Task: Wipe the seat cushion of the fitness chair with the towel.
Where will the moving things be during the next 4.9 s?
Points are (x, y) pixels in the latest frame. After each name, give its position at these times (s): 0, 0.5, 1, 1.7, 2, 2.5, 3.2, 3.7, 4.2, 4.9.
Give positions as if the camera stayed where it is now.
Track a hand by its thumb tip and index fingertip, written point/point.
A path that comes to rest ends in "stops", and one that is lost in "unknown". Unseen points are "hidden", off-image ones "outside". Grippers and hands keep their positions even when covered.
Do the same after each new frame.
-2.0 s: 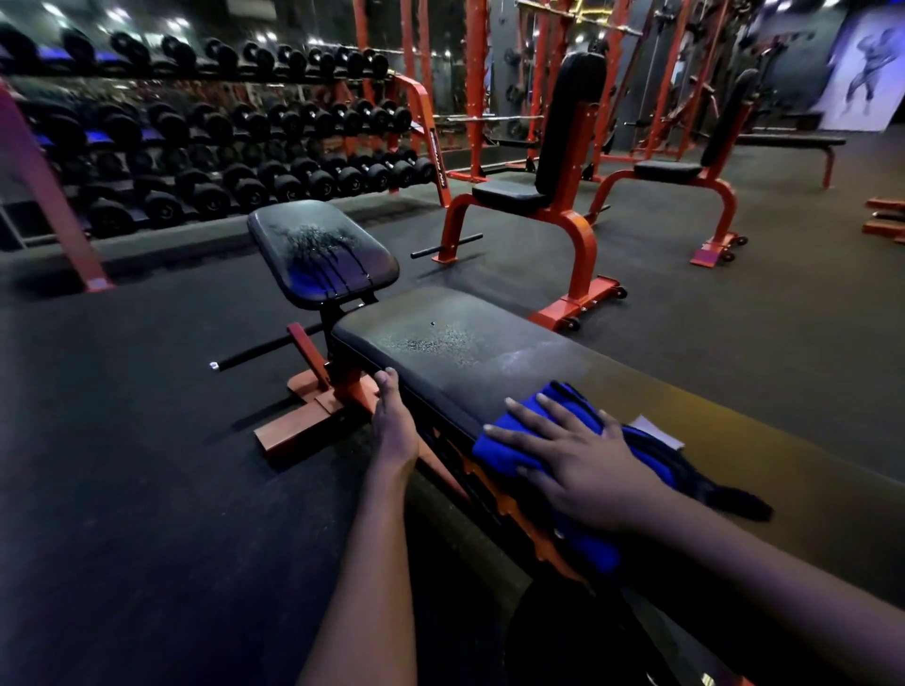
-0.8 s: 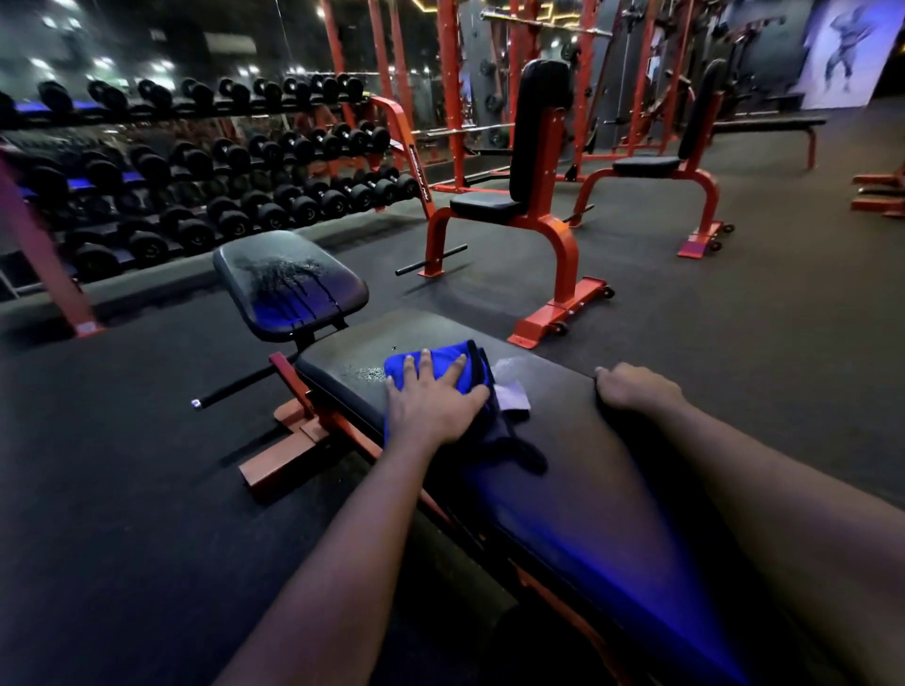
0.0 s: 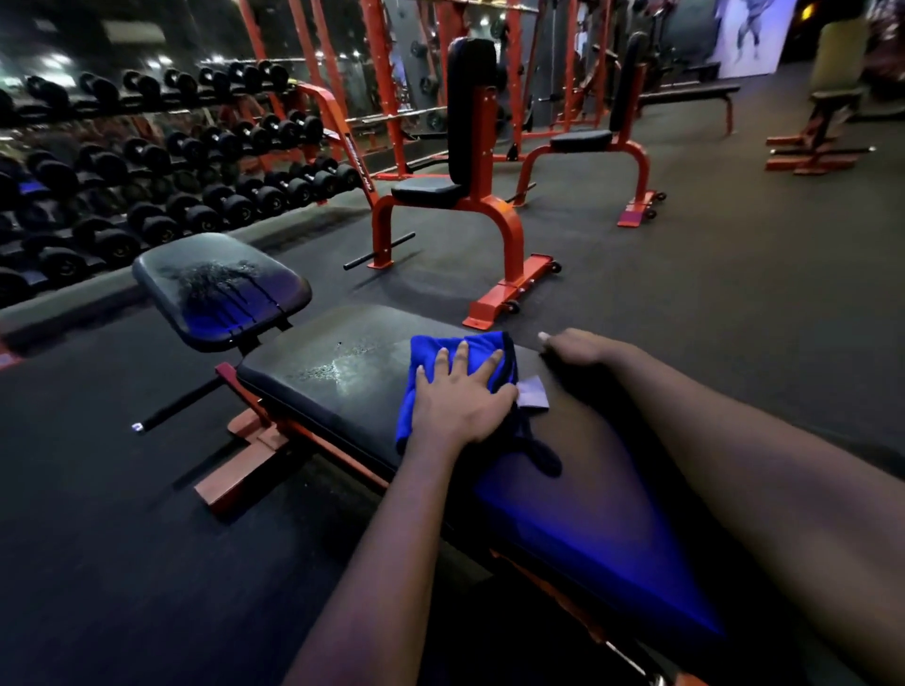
blue towel with black trim: (461, 386) (482, 375) (434, 374) (432, 359) (423, 338) (389, 347) (391, 342) (376, 378) (357, 377) (329, 347)
left hand: (512, 387)/(498, 348) (527, 376)/(509, 339) (486, 372)/(462, 334) (477, 357)/(456, 322) (467, 337)/(444, 312) (425, 341)/(399, 314) (438, 335)/(404, 309) (399, 384)/(387, 351) (388, 362)/(362, 338) (340, 343)/(324, 323)
right hand: (541, 337)/(551, 361) (598, 347)/(618, 366) (528, 333)/(546, 345) (530, 333)/(548, 346) (527, 332)/(544, 349) (474, 322)/(496, 338) stops

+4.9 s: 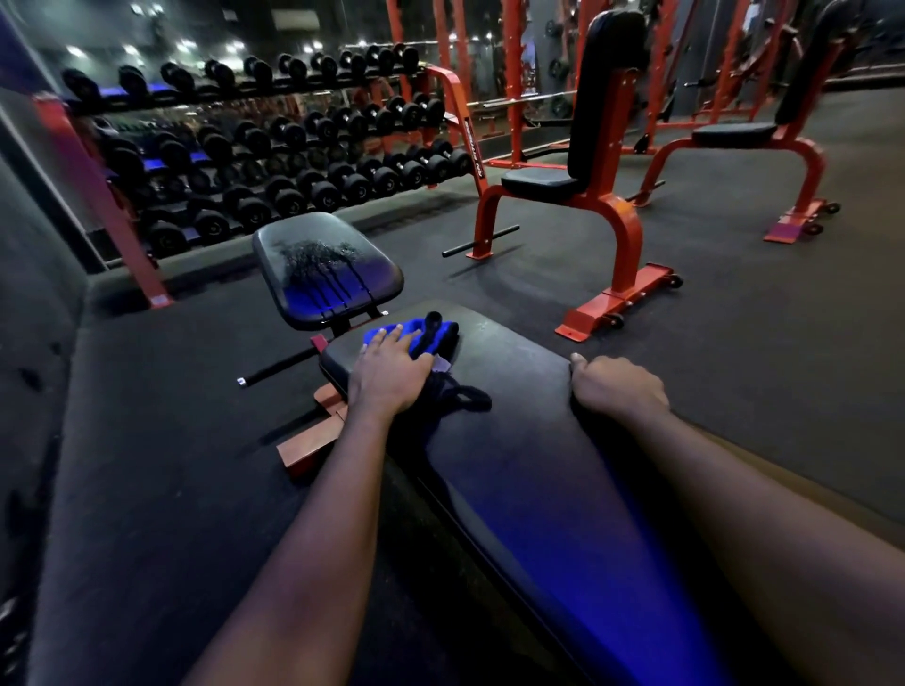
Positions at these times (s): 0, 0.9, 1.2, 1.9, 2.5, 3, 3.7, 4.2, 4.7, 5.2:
blue towel with black trim: (412, 354) (494, 383) (503, 349) (487, 344) (469, 324) (440, 323) (422, 311) (434, 308) (431, 312) (401, 317)
left hand: (424, 352)/(411, 326) (517, 399)/(539, 356) (509, 356)/(531, 324) (507, 351)/(520, 326) (458, 330)/(476, 304) (458, 331)/(463, 311) (434, 313)/(443, 305) (439, 306)/(452, 291) (419, 317)/(436, 298) (413, 319)/(422, 300)
right hand: (579, 352)/(597, 370) (582, 353)/(603, 376) (596, 361)/(607, 374) (593, 359)/(609, 376) (594, 360)/(609, 378) (563, 346)/(585, 362) (518, 323)/(538, 336) stops

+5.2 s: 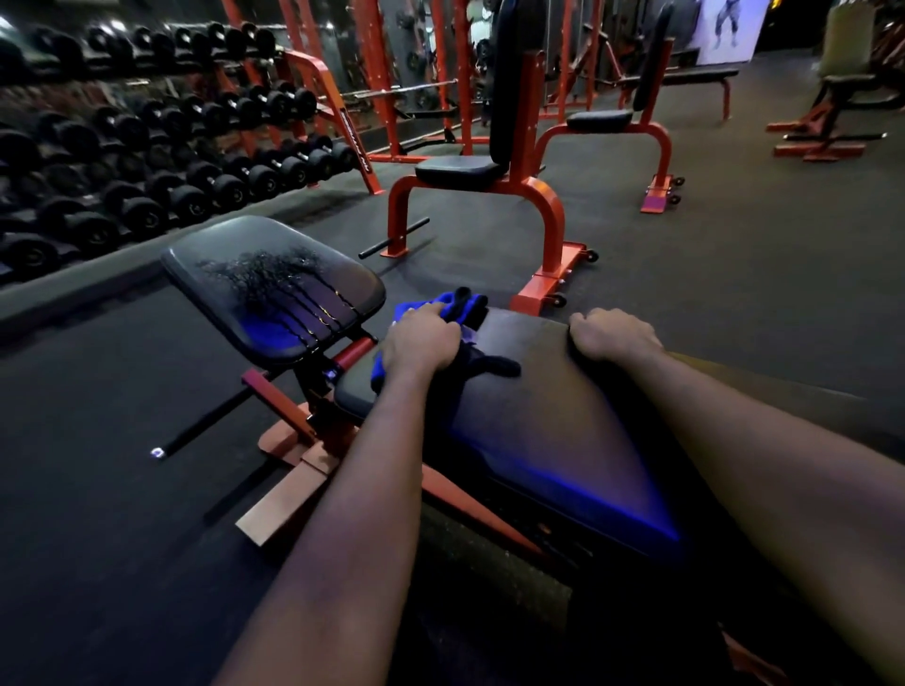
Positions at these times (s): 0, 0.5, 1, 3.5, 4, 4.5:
blue towel with black trim: (431, 330) (407, 346) (403, 342) (417, 331) (505, 325) (556, 380)
left hand: (454, 329)/(448, 305) (422, 341)/(411, 322) (405, 341)/(403, 334) unknown
right hand: (580, 312)/(592, 322) (581, 315)/(593, 326) (583, 312)/(594, 325) (385, 329)/(381, 326) (490, 314)/(478, 291) (514, 366)/(519, 331)

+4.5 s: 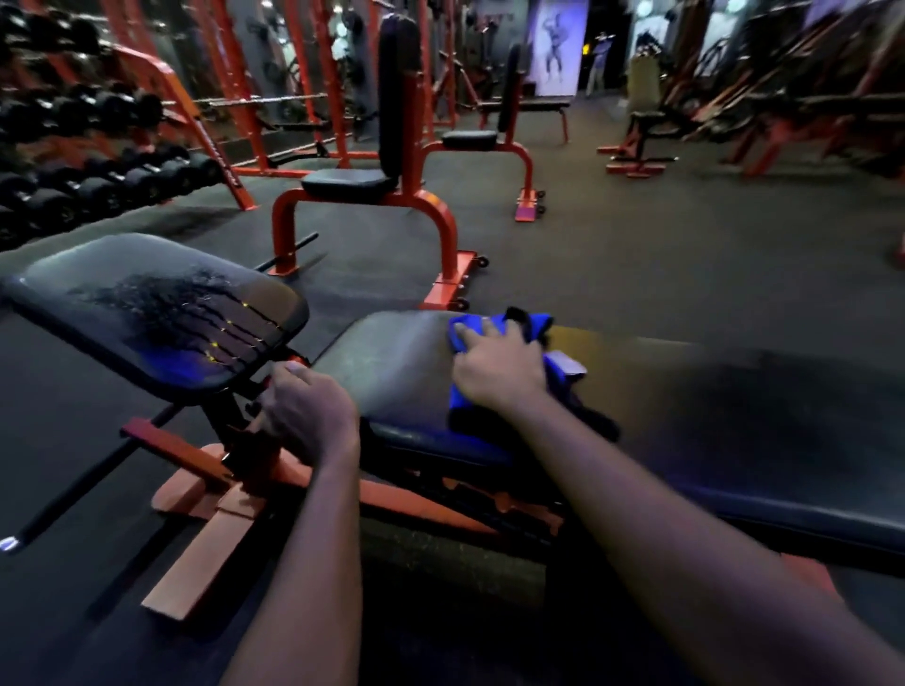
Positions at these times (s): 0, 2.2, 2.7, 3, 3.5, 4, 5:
blue towel with black trim: (502, 365) (489, 405) (401, 391) (428, 332) (391, 424) (384, 525) (384, 525)
right hand: (465, 358)/(461, 326) (487, 416)/(436, 383) (374, 397)/(342, 364) (414, 321)/(397, 305) (384, 414)/(336, 389) (381, 383)/(385, 375) (299, 632)/(297, 621)

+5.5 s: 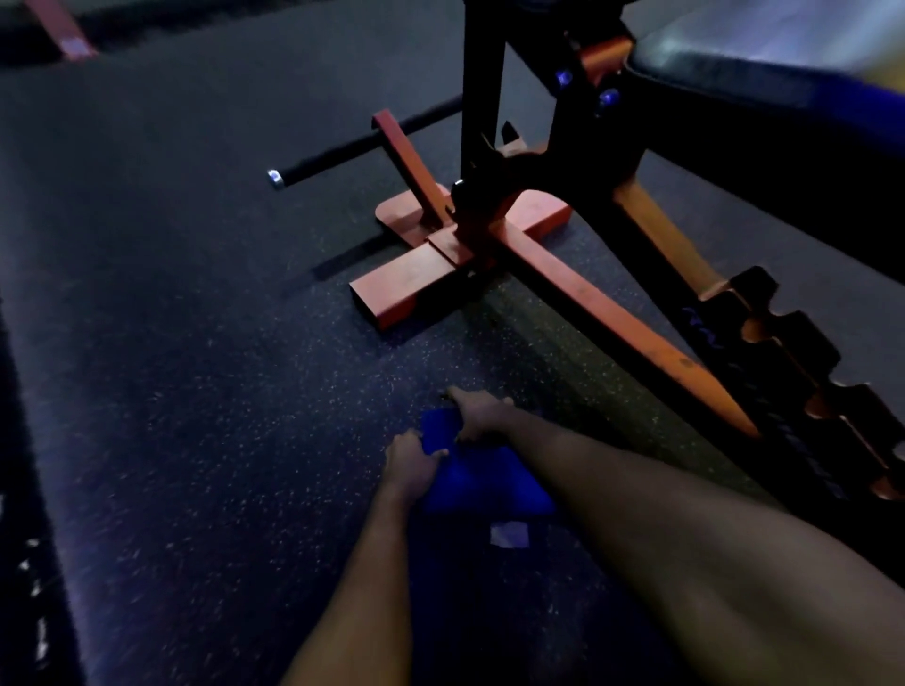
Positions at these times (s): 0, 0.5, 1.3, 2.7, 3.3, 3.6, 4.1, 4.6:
blue towel with black trim: (478, 471) hidden hidden outside outside outside hidden hidden
left hand: (445, 453)/(423, 446) (415, 265)/(395, 232) unknown
right hand: (455, 442)/(444, 394) (454, 251)/(448, 238) unknown

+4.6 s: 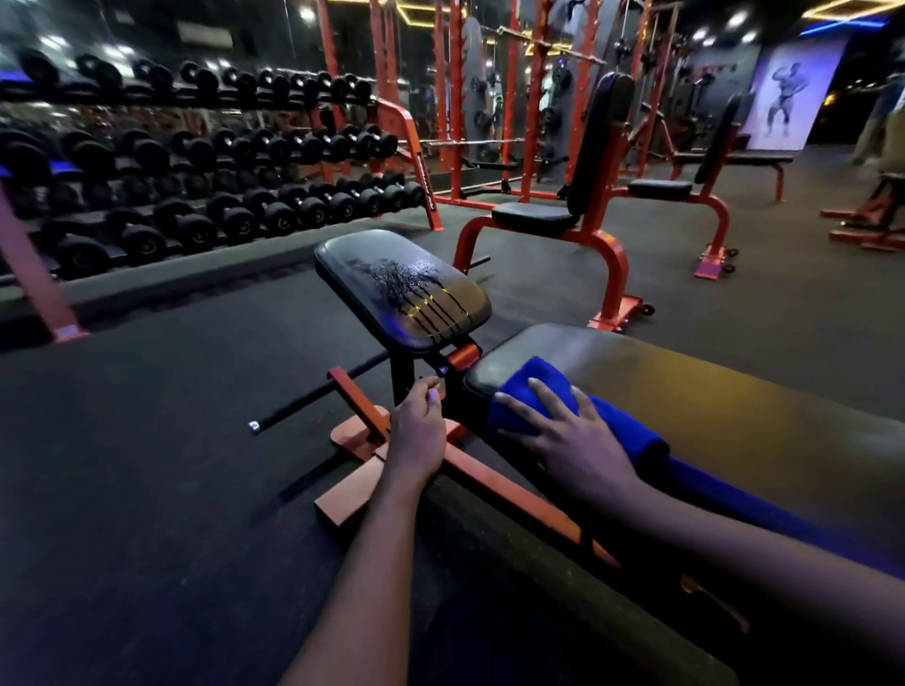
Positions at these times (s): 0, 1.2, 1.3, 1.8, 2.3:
blue towel with black trim: (566, 417) (680, 477) (705, 488) (776, 521) (797, 525)
left hand: (431, 387)/(439, 375) (515, 374)/(516, 364) (552, 387)/(555, 379) (613, 406)/(612, 395) (684, 419)/(686, 405)
right hand: (531, 441)/(492, 423) (630, 498)/(621, 430) (645, 491)/(656, 431) (714, 469)/(750, 454) (727, 484)/(765, 466)

